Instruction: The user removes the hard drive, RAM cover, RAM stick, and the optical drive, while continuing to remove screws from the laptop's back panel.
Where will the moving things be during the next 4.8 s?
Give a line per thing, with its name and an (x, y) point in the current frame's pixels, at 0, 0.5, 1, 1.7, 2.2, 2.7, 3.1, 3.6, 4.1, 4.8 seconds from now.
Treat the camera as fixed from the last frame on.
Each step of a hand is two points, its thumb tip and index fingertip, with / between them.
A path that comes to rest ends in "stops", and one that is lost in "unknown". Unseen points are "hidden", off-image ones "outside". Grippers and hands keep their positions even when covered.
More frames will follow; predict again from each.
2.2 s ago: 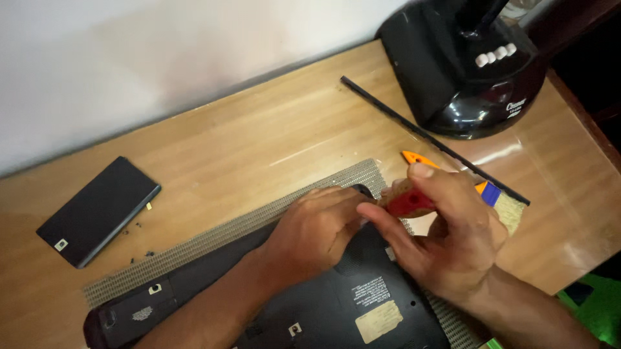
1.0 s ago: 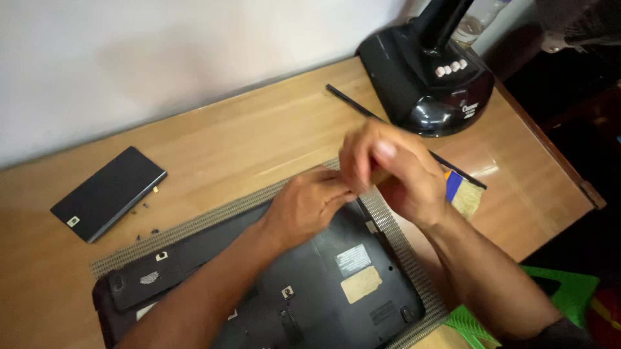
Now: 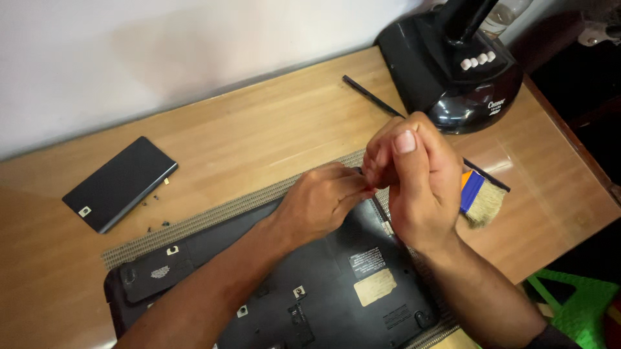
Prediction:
red screwdriver with wooden handle: (380, 183) (383, 180) (383, 177) (388, 176) (402, 171) (401, 169) (405, 172) (404, 175) (407, 176) (400, 172)
right hand: (406, 131)/(381, 161) (411, 124)/(381, 157) (390, 135)/(382, 178) (393, 147)/(397, 187) (436, 153)/(380, 161) (428, 148)/(388, 157) (420, 148)/(396, 170) (420, 154)/(392, 178) (417, 155)/(404, 188) (414, 165)/(405, 194)

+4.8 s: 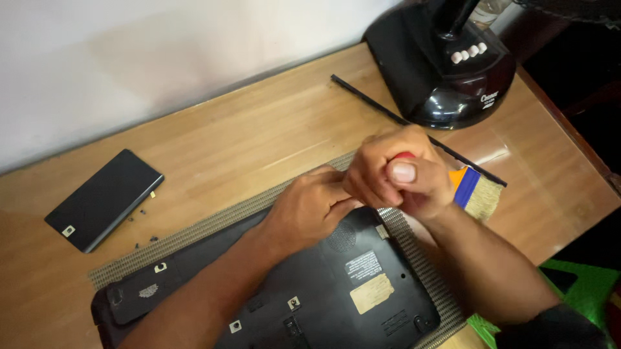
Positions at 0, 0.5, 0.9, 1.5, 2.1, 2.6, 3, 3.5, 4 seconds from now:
red screwdriver with wooden handle: (388, 176) (377, 183) (368, 185) (432, 185) (479, 260) (416, 214) (403, 210) (394, 200) (451, 276)
black laptop: (274, 291) (274, 291) (274, 291) (274, 291) (274, 291) (273, 306) (269, 314) (269, 302) (266, 342)
left hand: (360, 199)/(359, 198) (363, 198)/(369, 196) (361, 200)/(366, 194) (359, 203)/(368, 187) (365, 281)/(355, 246) outside outside outside outside
right hand: (398, 175)/(392, 203) (404, 150)/(378, 169) (370, 155)/(359, 175) (546, 132)/(522, 126) (409, 209)/(394, 201) (333, 190)/(344, 188) (321, 192)/(341, 182) (320, 191)/(339, 180) (374, 270)/(359, 246)

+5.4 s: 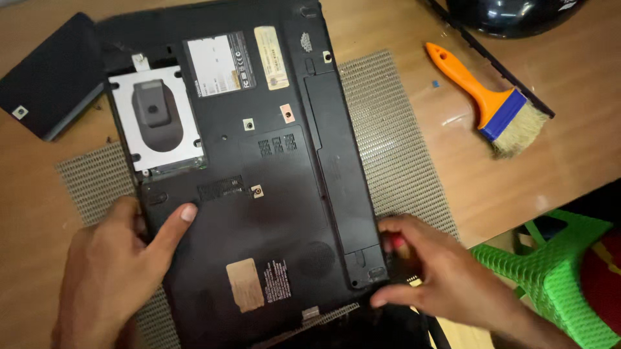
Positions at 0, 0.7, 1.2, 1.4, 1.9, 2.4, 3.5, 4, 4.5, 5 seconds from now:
red screwdriver with wooden handle: (403, 250) (451, 311) (391, 321) (375, 329) (335, 346) outside (345, 291) (329, 245) (375, 312) (399, 337)
left hand: (188, 207)/(153, 232) (253, 214)/(219, 230) (276, 205)/(248, 209) (275, 204)/(244, 215) (271, 210)/(240, 220) (362, 338)/(376, 297) (374, 289)/(360, 300) (356, 266)/(355, 260) (384, 300)/(370, 322) (395, 309)/(380, 328)
right hand: (376, 304)/(381, 226) outside outside unknown

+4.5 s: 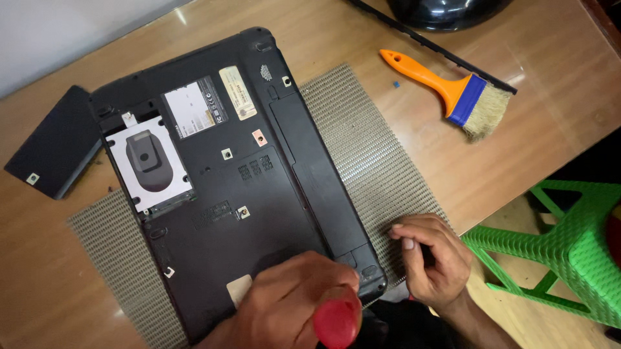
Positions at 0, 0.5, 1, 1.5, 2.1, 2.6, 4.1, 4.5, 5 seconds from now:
red screwdriver with wooden handle: (340, 310) (369, 331) (379, 348) (382, 333) (376, 326) (391, 345) outside outside outside
left hand: (342, 298)/(339, 320) (360, 305)/(354, 325) (372, 320)/(368, 324) (369, 311)/(368, 325) (368, 313)/(372, 310) (369, 328)/(379, 322) (353, 316)/(333, 323) (357, 315)/(352, 327) (340, 312)/(325, 333)
right hand: (408, 236)/(398, 229) (410, 238)/(400, 231) (411, 240)/(399, 234) (412, 241)/(399, 234) (412, 240)/(399, 235) (449, 341)/(417, 284) outside outside outside

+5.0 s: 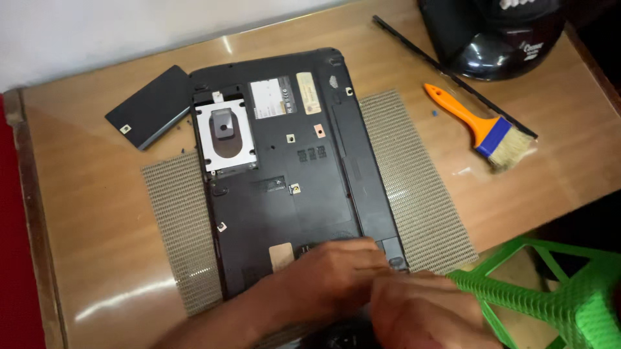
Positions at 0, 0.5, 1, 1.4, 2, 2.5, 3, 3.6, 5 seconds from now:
red screwdriver with wooden handle: (414, 303) (419, 310) (419, 301) (418, 294) (488, 308) (480, 312) (453, 302) (453, 305) (446, 291)
left hand: (381, 274)/(366, 290) (396, 278)/(382, 284) (390, 284)/(399, 280) (377, 277)/(377, 283) (361, 298)/(387, 242) (384, 298)/(414, 248) (442, 249)/(405, 243) (431, 247)/(398, 240) (326, 202)/(310, 149)
right hand: (397, 342)/outside (451, 343)/(432, 341) outside/(434, 339) (448, 322)/(397, 265) outside/(596, 319) (476, 242)/(454, 233) (426, 246)/(413, 249) (423, 248)/(411, 256) (425, 254)/(417, 263)

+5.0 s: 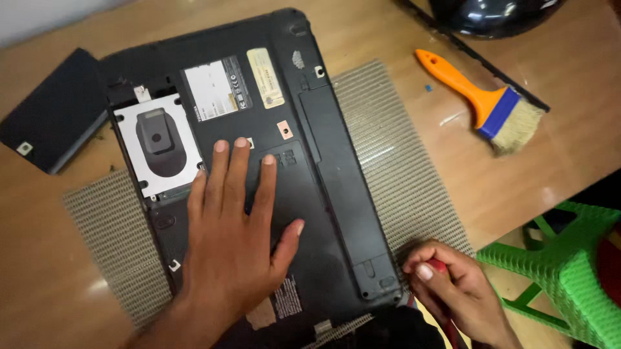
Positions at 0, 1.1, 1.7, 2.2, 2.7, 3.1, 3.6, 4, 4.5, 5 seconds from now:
red screwdriver with wooden handle: (441, 308) (479, 335) hidden hidden (395, 332) outside outside outside outside outside
right hand: (417, 265)/(408, 273) (527, 274)/(496, 276) unknown

